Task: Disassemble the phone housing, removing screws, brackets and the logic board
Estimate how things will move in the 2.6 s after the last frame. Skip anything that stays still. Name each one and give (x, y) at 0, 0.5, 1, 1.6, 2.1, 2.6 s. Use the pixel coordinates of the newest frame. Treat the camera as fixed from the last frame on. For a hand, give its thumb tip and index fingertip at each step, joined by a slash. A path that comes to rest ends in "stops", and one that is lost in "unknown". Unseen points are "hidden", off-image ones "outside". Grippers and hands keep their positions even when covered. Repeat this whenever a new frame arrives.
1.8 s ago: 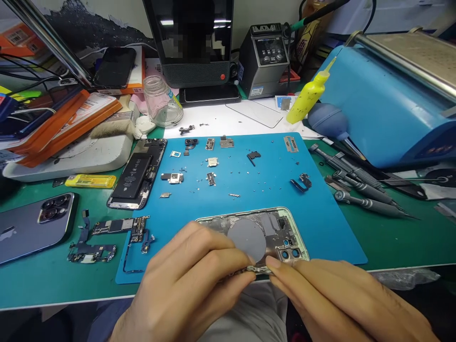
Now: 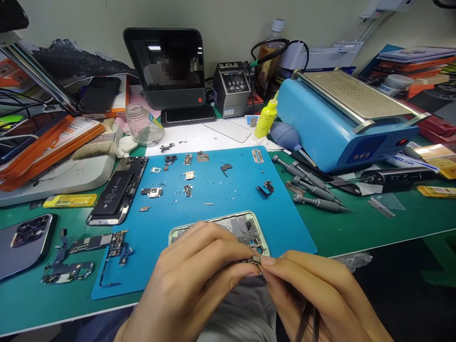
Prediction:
black charging coil with flex cable: (248, 260) (246, 259) (238, 234) (240, 221) (235, 223) (220, 237)
metal tweezers: (309, 321) (299, 312) (286, 281) (272, 258) (271, 248) (270, 247)
left hand: (251, 259)/(258, 261) (254, 264)/(258, 246) (242, 234)/(247, 224) (238, 219)/(240, 219) (226, 224)/(231, 235) (198, 251)/(219, 244)
right hand: (270, 258)/(263, 259) (274, 252)/(266, 255) (268, 230)/(263, 235) (254, 220)/(250, 221) (253, 219)/(248, 219) (253, 216)/(250, 217)

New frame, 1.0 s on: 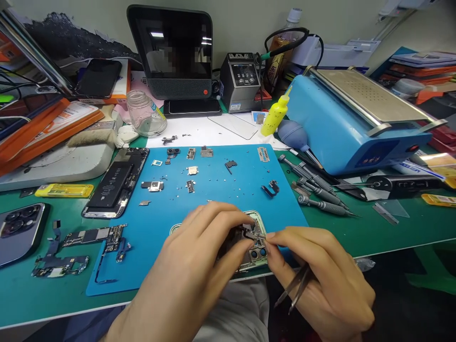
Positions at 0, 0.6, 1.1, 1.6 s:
black charging coil with flex cable: (244, 235) (245, 221) (240, 223) (224, 237)
metal tweezers: (294, 287) (279, 262) (278, 251) (276, 249)
left hand: (249, 235)/(255, 225) (244, 219)/(246, 219) (231, 224)/(235, 235) (201, 250)/(223, 244)
right hand: (275, 232)/(271, 238) (260, 221)/(256, 222) (258, 219)/(253, 219) (258, 216)/(255, 218)

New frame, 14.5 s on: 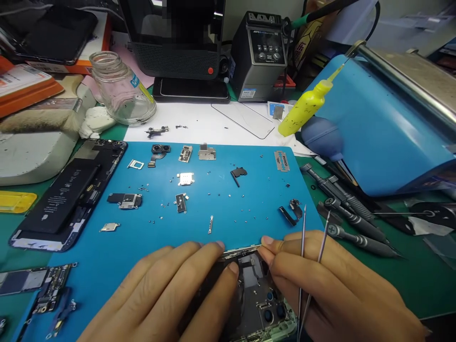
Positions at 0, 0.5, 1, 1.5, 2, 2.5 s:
light green phone housing: (235, 296) (224, 302) (222, 308) (223, 307) (224, 304) (226, 309)
black charging coil with flex cable: hidden hidden (218, 297) (221, 290) (222, 285) (223, 284)
metal tweezers: (309, 266) (305, 273) (304, 275) (304, 277) (304, 278) (305, 282)
right hand: (282, 264)/(261, 260) (278, 251)/(261, 263) (270, 252)/(266, 270) (273, 253)/(264, 268) (275, 253)/(265, 272) (279, 254)/(264, 270)

